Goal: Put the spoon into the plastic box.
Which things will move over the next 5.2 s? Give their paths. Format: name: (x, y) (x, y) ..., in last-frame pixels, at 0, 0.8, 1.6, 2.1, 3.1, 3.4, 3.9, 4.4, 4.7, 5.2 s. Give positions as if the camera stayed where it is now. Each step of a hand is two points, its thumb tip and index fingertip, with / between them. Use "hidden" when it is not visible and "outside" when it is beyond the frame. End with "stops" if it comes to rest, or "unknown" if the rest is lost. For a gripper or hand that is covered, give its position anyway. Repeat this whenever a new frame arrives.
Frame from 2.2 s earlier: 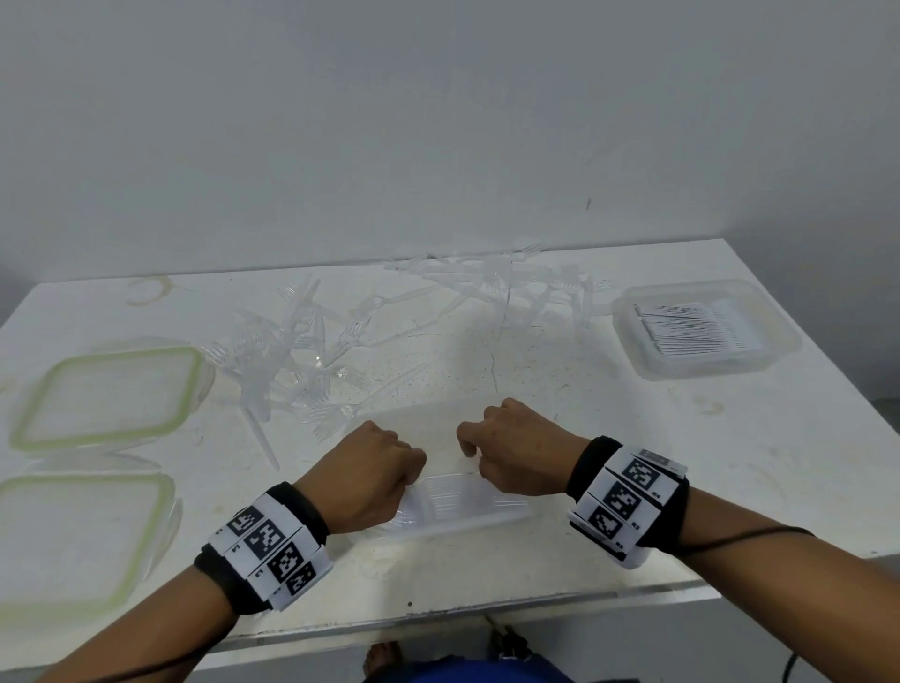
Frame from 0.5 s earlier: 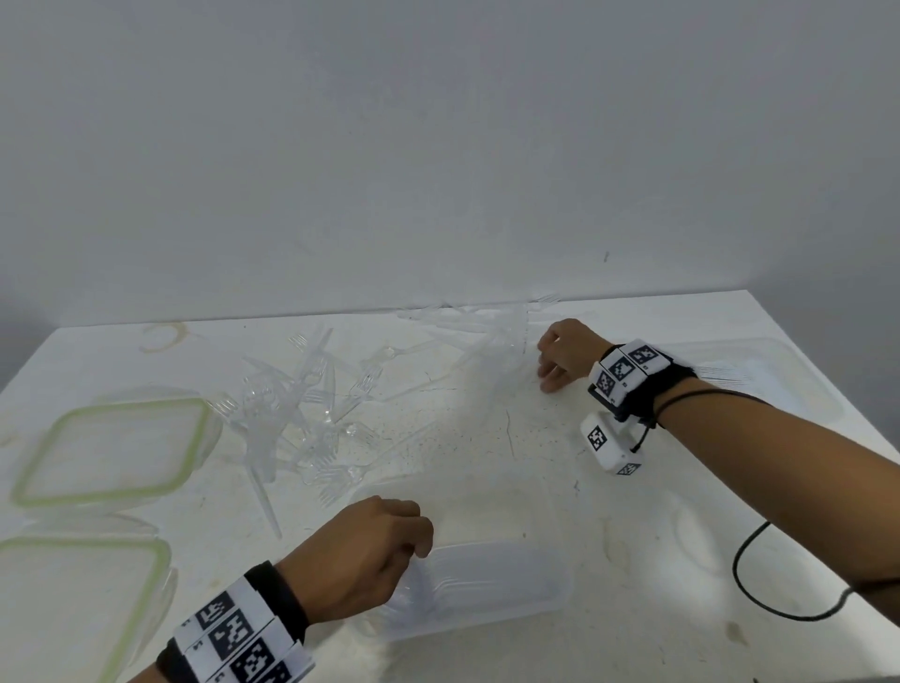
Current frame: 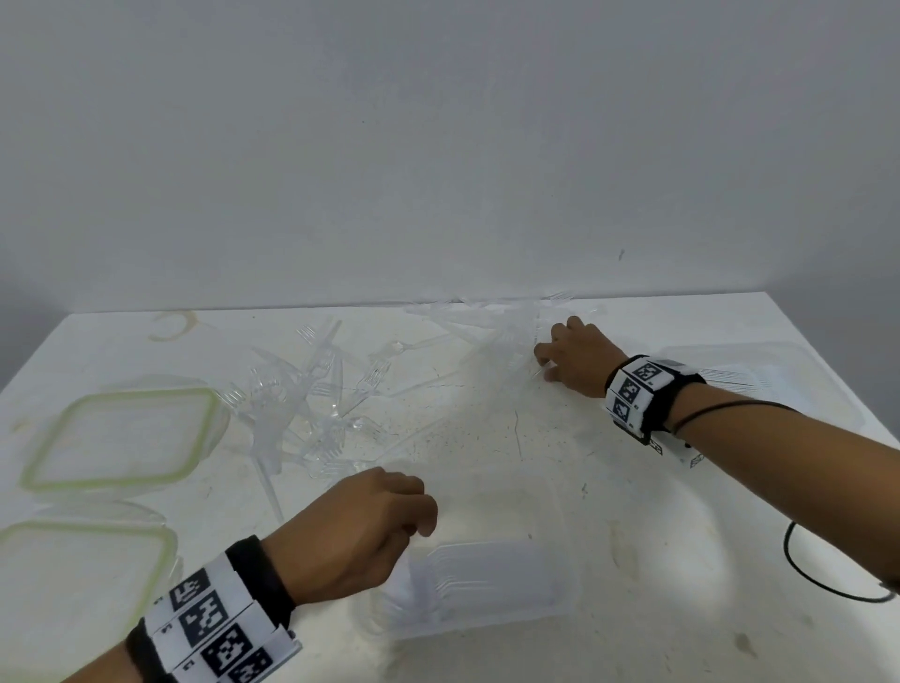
bunch of clear plastic forks: hidden (611, 324) (685, 300) (704, 318) (557, 355) (543, 349) (615, 340) (655, 331) (610, 308) (547, 296)
left hand: (397, 522)/(427, 541) (537, 398)/(558, 397) (533, 387)/(555, 395) (601, 352)/(597, 340) (456, 295)/(456, 300) (433, 308)/(430, 319) (494, 345)/(488, 353) (541, 363)/(548, 361) (507, 319)/(512, 324) (425, 320)/(403, 327)
right hand: (544, 367)/(544, 358) (628, 338)/(621, 341) (700, 322)/(674, 337) (707, 352)/(686, 367) (566, 371)/(561, 367) (559, 361)/(562, 370) (619, 351)/(618, 353) (651, 364)/(652, 375) (607, 324)/(616, 340) (537, 295)/(541, 313)

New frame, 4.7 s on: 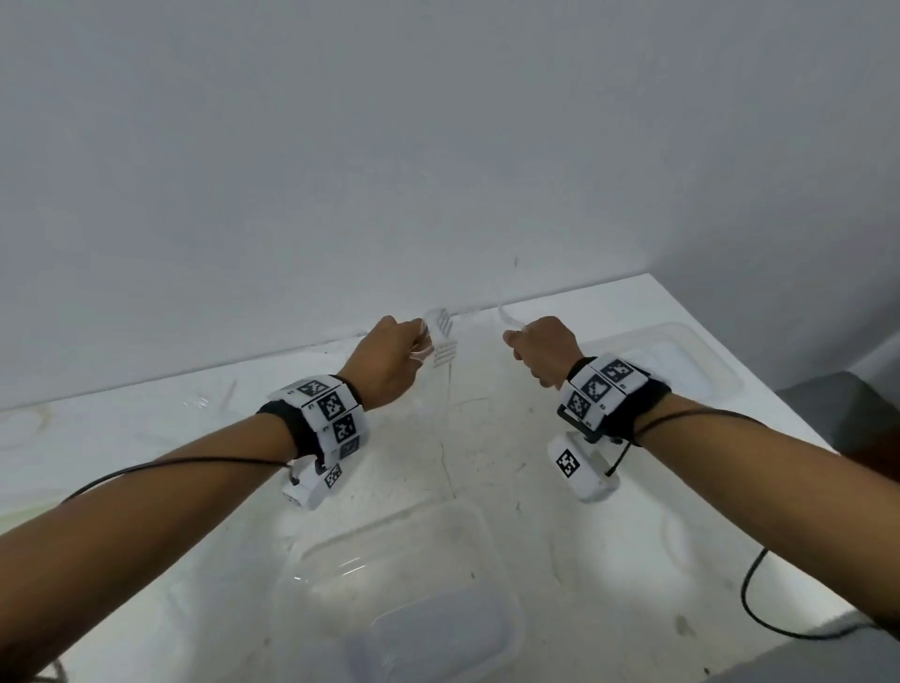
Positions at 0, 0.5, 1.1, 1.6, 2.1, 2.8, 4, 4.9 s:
bunch of clear plastic forks: (510, 321) (453, 314) (467, 328) (506, 343) (451, 345) (478, 348) (386, 378) (376, 424)
left hand: (412, 352)/(416, 357) (324, 369)/(298, 383) (350, 379)/(339, 385) (392, 395)/(399, 375) (340, 377)/(332, 385) (406, 380)/(393, 380) (371, 414)/(396, 412) (399, 388)/(364, 341)
right hand: (512, 337)/(522, 352) (442, 316)/(451, 332) (469, 340)/(468, 344) (517, 369)/(512, 366) (454, 365)/(472, 376) (489, 384)/(493, 381) (358, 373)/(361, 396) (352, 455)/(355, 453)

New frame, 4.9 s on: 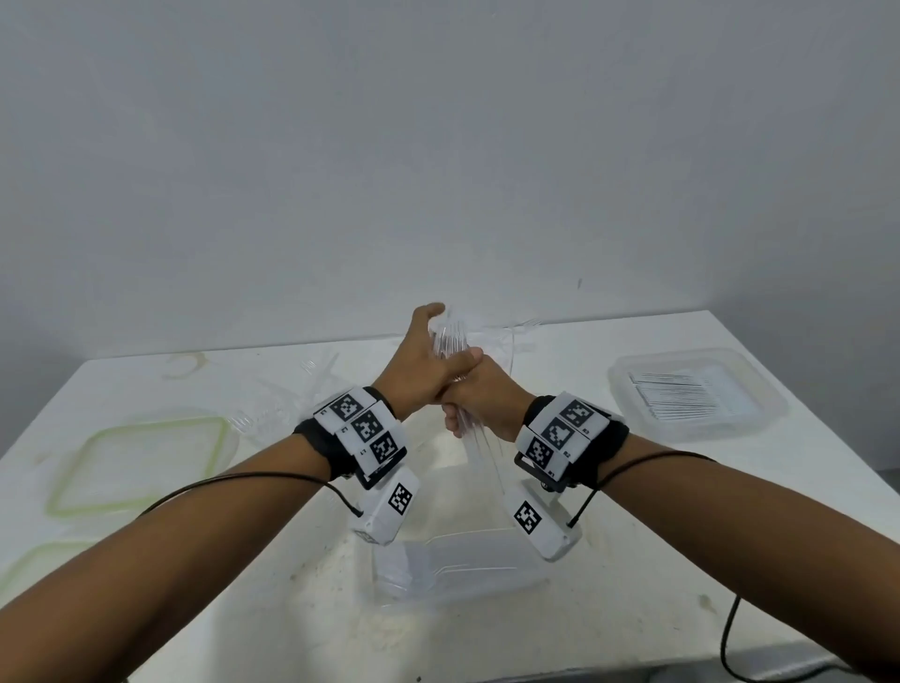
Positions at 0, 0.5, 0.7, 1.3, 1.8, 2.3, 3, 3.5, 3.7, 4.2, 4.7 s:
bunch of clear plastic forks: (456, 373) (454, 394) (461, 397) (463, 416) (468, 407) (458, 414) (452, 409) (451, 441) (452, 444) (459, 444) (443, 480)
left hand: (477, 346)/(454, 312) (453, 348)/(455, 334) (457, 356)/(454, 340) (446, 365)/(468, 340) (464, 397)/(480, 353) (438, 361)/(454, 332) (455, 364)/(459, 347) (435, 366)/(436, 358) (440, 365)/(435, 364) (436, 371)/(425, 388) (424, 494)/(433, 466)
right hand: (434, 396)/(437, 391) (422, 409)/(425, 393) (432, 411)/(437, 402) (451, 343)/(431, 386) (469, 335)/(439, 384) (428, 386)/(421, 382) (434, 410)/(430, 411) (439, 417)/(439, 423) (438, 411)/(428, 427) (446, 464)/(462, 463) (463, 507)/(470, 504)

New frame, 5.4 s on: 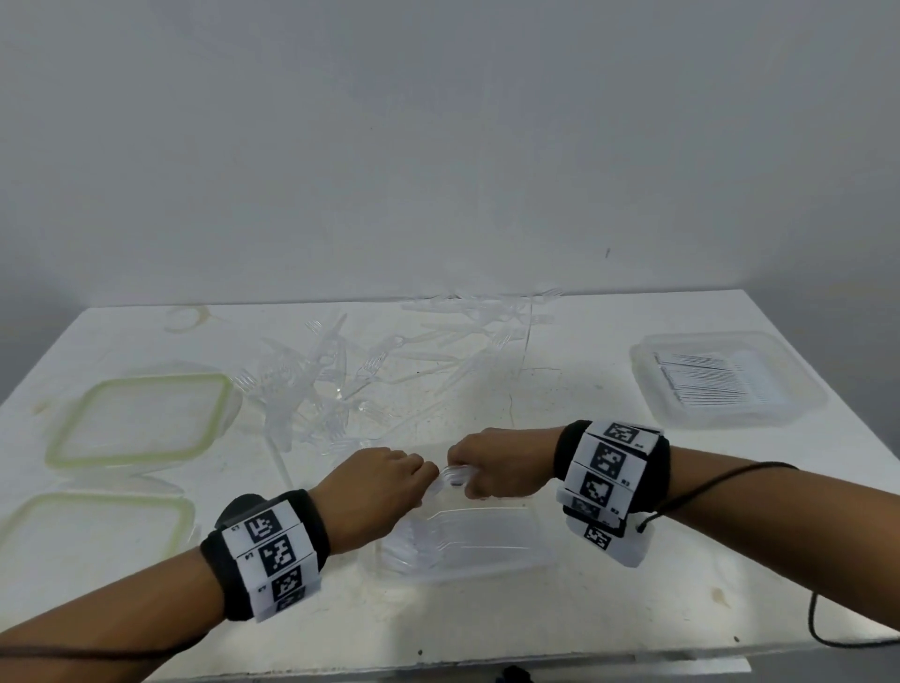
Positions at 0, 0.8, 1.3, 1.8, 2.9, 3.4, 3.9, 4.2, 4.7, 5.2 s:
bunch of clear plastic forks: (453, 480) (447, 483) (445, 486) (445, 487) (449, 496) (449, 498) (452, 501) (452, 501) (460, 499) (460, 499)
left hand: (403, 521)/(409, 502) (405, 485)/(428, 462) (431, 495)/(440, 456) (428, 482)/(430, 471) (418, 488)/(424, 489) (423, 481)/(434, 480) (437, 486)/(440, 475) (423, 468)/(431, 476) (425, 462)/(438, 463) (357, 374)/(367, 380)
right hand: (467, 485)/(468, 483) (471, 473)/(454, 462) (472, 472)/(465, 471) (469, 469)/(465, 463) (482, 469)/(478, 462) (482, 472)/(473, 470) (481, 472)/(471, 474) (487, 460)/(465, 469) (480, 448)/(471, 454) (475, 348)/(470, 348)

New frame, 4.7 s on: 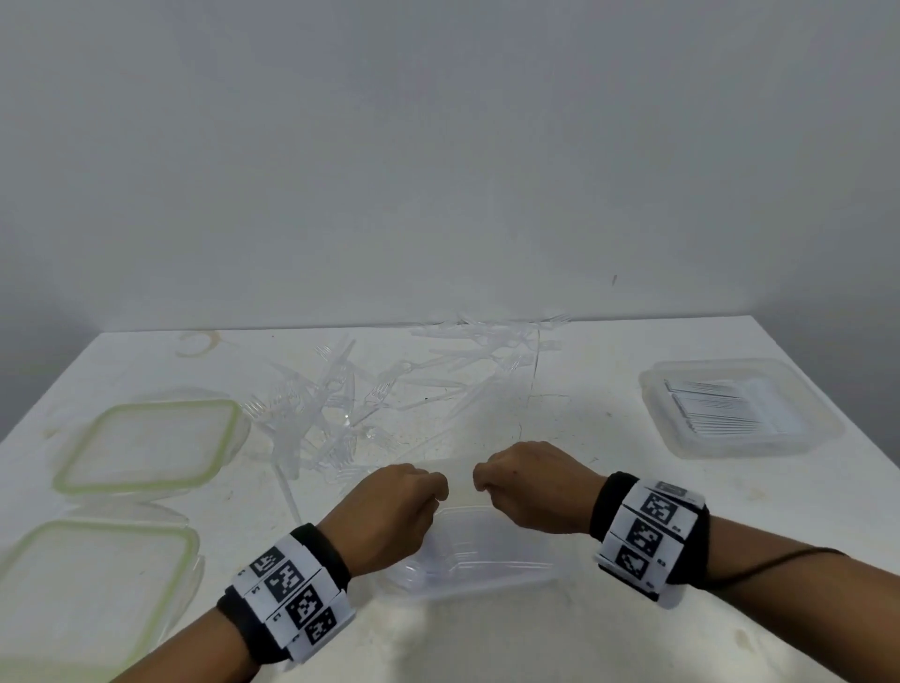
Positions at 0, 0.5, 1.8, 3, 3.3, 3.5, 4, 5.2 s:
left hand: (435, 492)/(448, 494) (367, 402)/(376, 408) (442, 359)/(444, 363) (412, 355)/(415, 359) (397, 359)/(392, 365) (376, 364)/(385, 369) (391, 359)/(393, 375) (456, 344)/(456, 338)
right hand: (490, 479)/(481, 484) (484, 375)/(478, 374) (558, 331)/(553, 335) (540, 335)/(508, 340) (533, 342)/(510, 345) (527, 350)/(517, 348) (532, 334)/(539, 343) (565, 344)/(581, 355)

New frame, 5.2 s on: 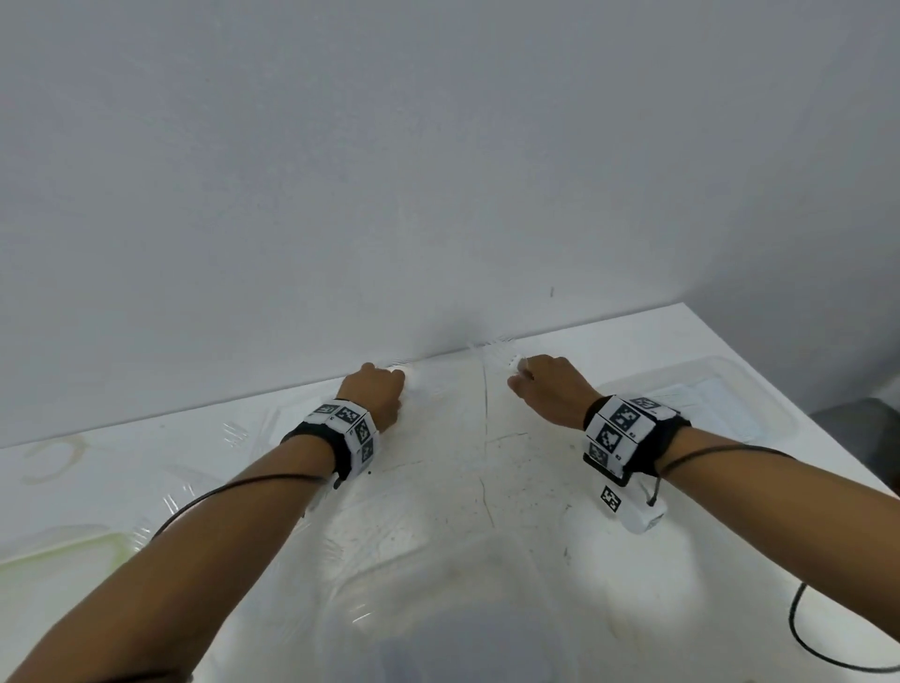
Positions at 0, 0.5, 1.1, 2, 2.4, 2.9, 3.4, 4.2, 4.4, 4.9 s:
bunch of clear plastic forks: hidden (381, 379) (428, 428) (413, 485) (408, 487) (414, 513) (402, 505) (402, 499) (405, 509) (415, 523)
left hand: (393, 395)/(392, 386) (374, 400)/(379, 403) (438, 473)/(465, 461) (443, 429)/(405, 425) (388, 423)/(377, 403) (388, 414)/(392, 430) (401, 433)/(405, 473) (352, 417)/(366, 417) (377, 400)/(391, 425) (420, 421)/(402, 459)
right hand: (515, 381)/(535, 393) (439, 389)/(440, 391) (399, 399)/(405, 418) (374, 511)/(373, 498) (367, 534)/(374, 506) (367, 501)/(370, 501) (369, 483)/(362, 493) (393, 467)/(395, 506) (386, 469)/(393, 521) (378, 486)/(374, 507)

